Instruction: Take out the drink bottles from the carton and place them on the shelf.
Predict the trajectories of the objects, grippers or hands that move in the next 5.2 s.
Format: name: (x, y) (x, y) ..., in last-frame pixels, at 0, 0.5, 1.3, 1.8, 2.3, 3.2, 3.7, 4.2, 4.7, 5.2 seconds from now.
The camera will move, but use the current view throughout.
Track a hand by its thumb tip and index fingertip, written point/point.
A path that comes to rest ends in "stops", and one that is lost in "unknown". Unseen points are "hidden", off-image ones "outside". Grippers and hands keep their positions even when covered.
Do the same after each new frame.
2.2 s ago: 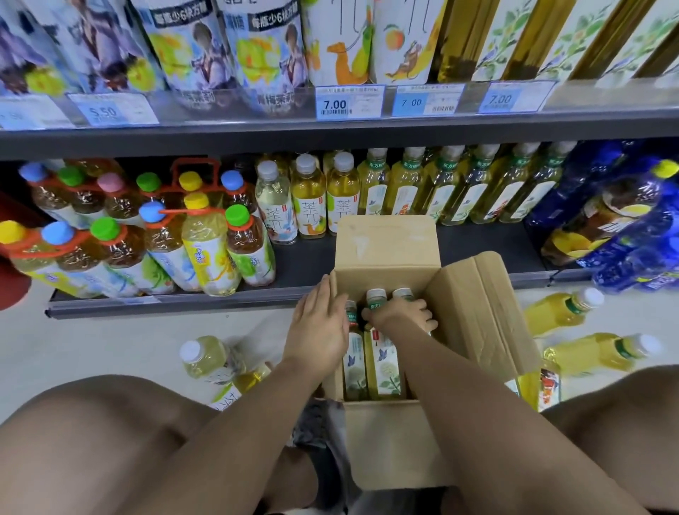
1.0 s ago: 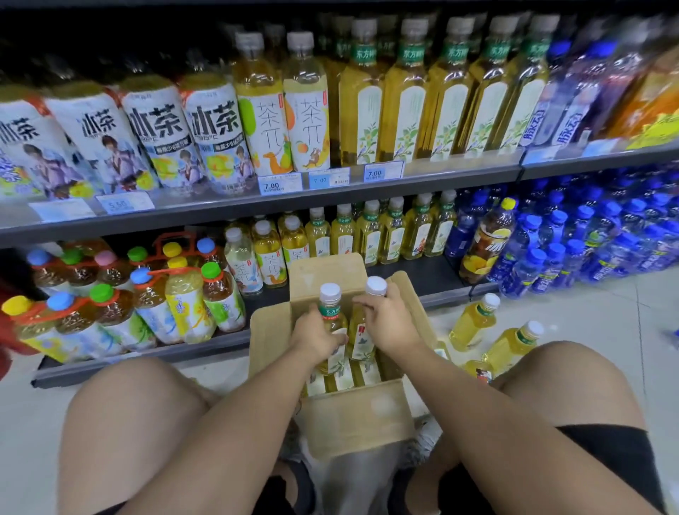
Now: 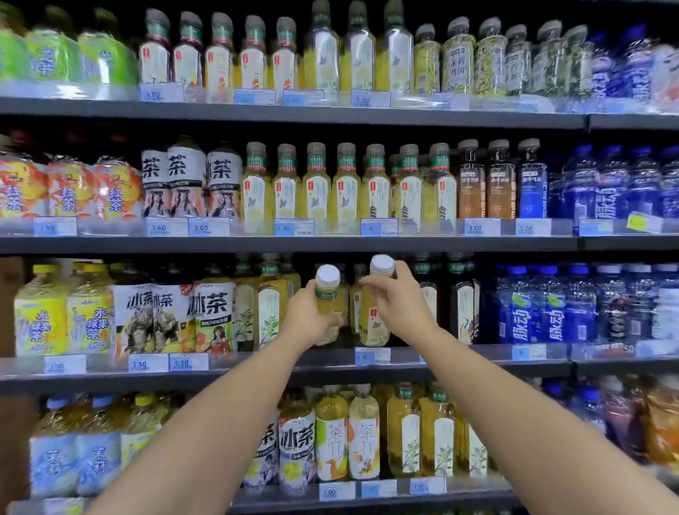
small yellow tea bottle with white cap: (376, 306) (352, 313) (347, 308) (342, 301) (343, 300) hidden hidden hidden hidden hidden
left hand: (344, 319)/(326, 291) (334, 314)/(319, 307) (318, 325)/(313, 320) (320, 325)/(319, 319) (325, 325)/(324, 322) outside outside outside outside outside
right hand: (376, 289)/(362, 282) (349, 291)/(337, 289) (360, 331)/(336, 315) (353, 324)/(331, 309) (357, 323)/(349, 317) outside outside outside outside outside

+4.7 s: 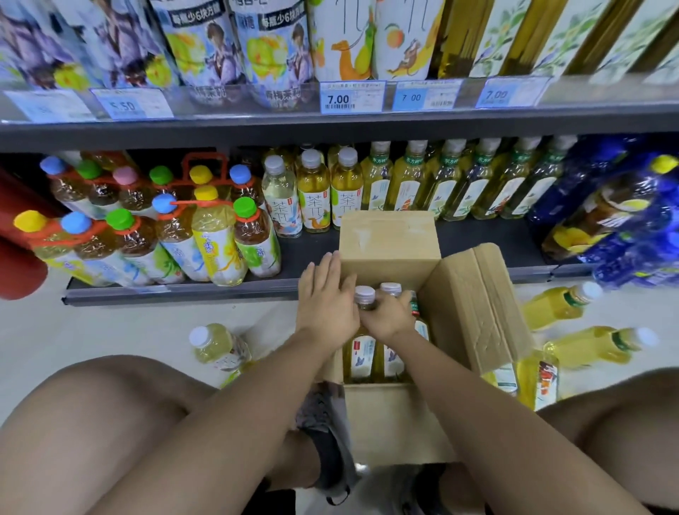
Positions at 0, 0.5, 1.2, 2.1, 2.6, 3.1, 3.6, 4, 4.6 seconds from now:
small yellow tea bottle with white cap: (362, 340) (362, 350) (375, 268) hidden hidden outside outside outside outside
small yellow tea bottle with white cap: (393, 340) (394, 346) (431, 284) hidden hidden outside outside outside outside
left hand: (350, 298)/(351, 272) (372, 317)/(368, 291) (384, 238)/(374, 205) unknown
right hand: (351, 305)/(362, 305) (378, 332)/(390, 312) (410, 249)/(420, 233) unknown

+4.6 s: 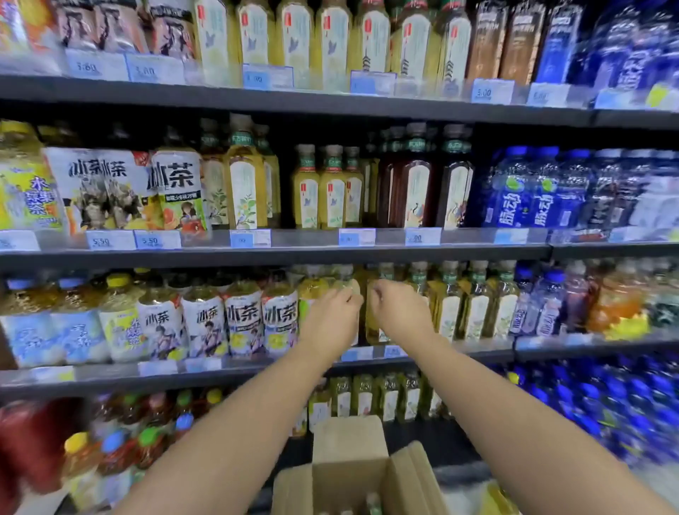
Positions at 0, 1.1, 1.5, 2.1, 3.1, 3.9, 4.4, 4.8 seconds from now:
small yellow tea bottle with white cap: hidden outside outside (352, 456) (320, 458) (329, 448) (363, 332) (346, 186)
small yellow tea bottle with white cap: hidden hidden hidden outside outside (375, 512) (408, 398) (401, 196)
left hand: (347, 315)/(355, 305) (324, 505)/(321, 505) (328, 504)/(325, 500) (358, 492)/(333, 451) (322, 486)/(301, 446) (335, 479)/(309, 442) (388, 369)/(343, 337) (371, 210)/(334, 174)
right hand: (376, 291)/(378, 303) outside/(375, 514) (350, 497)/(357, 494) (356, 442)/(356, 437) outside (363, 474)/(377, 462) (391, 350)/(405, 338) (387, 169)/(403, 144)

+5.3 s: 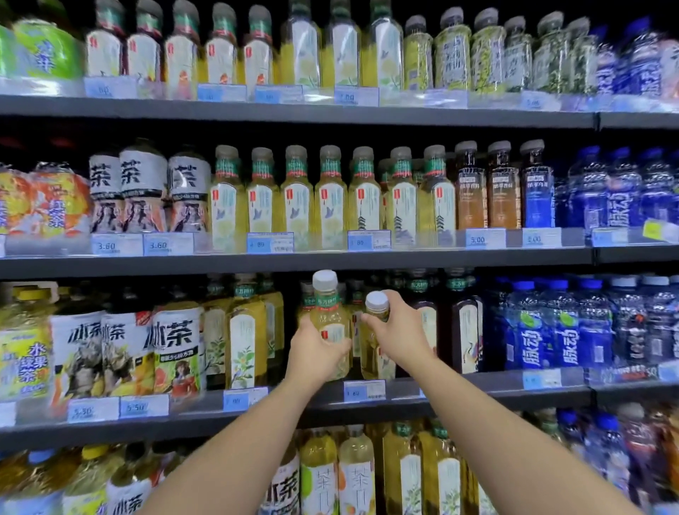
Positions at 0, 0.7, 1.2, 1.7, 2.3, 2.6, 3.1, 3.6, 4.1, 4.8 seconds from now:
small yellow tea bottle with white cap: (330, 327) (315, 337) (317, 336) (349, 335) (373, 327) stops
small yellow tea bottle with white cap: (377, 340) (363, 329) (364, 325) (367, 319) hidden hidden hidden hidden hidden hidden
left hand: (351, 341)/(320, 318) (332, 349)/(312, 353) (329, 352)/(309, 353) (352, 360)/(340, 348) (363, 353)/(357, 356) (355, 393)/(361, 388) outside outside outside outside
right hand: (362, 311)/(374, 297) (354, 352)/(371, 348) (374, 358)/(375, 348) (370, 349)/(367, 346) (401, 354)/(390, 351) (400, 387)/(393, 388) outside outside outside outside

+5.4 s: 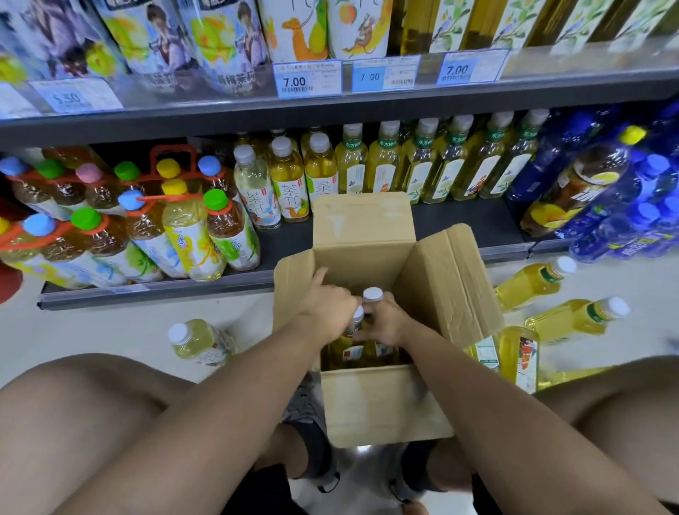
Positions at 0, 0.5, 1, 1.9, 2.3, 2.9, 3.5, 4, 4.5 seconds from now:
small yellow tea bottle with white cap: (349, 340) (348, 340) (360, 303) hidden hidden outside outside outside outside
small yellow tea bottle with white cap: (376, 331) (378, 333) (402, 295) hidden hidden hidden hidden hidden hidden
left hand: (347, 315)/(347, 313) (349, 316)/(341, 308) (361, 276)/(357, 251) unknown
right hand: (352, 338)/(352, 325) (359, 304)/(363, 290) (386, 259)/(398, 247) unknown

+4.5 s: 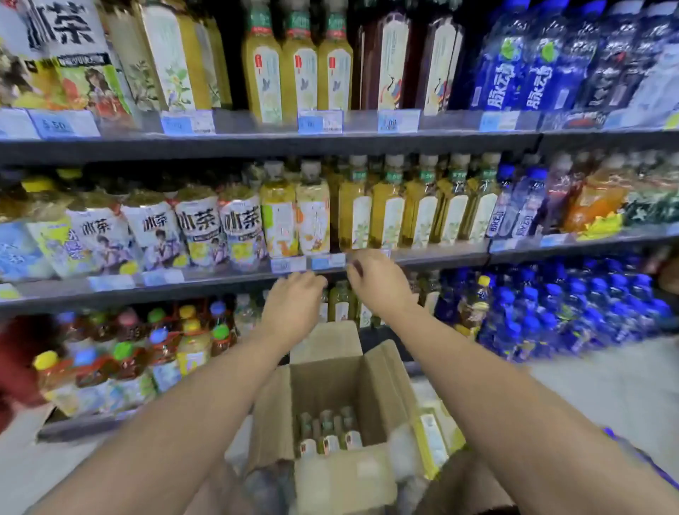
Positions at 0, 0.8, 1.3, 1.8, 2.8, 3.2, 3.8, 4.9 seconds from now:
small yellow tea bottle with white cap: (329, 435) (329, 435) (329, 435) (327, 434) (337, 330) (307, 217) (283, 9) (303, 51)
small yellow tea bottle with white cap: (351, 432) (351, 432) (349, 430) (347, 428) (363, 338) (351, 236) (341, 21) (342, 52)
left hand: (309, 299)/(316, 294) (296, 401)/(298, 378) (295, 402)/(301, 379) (297, 401)/(301, 381) (351, 351)/(327, 308) (332, 236)/(303, 200) (313, 43)/outside (309, 89)/(292, 79)
right hand: (352, 264)/(356, 274) (323, 432)/(325, 410) unknown

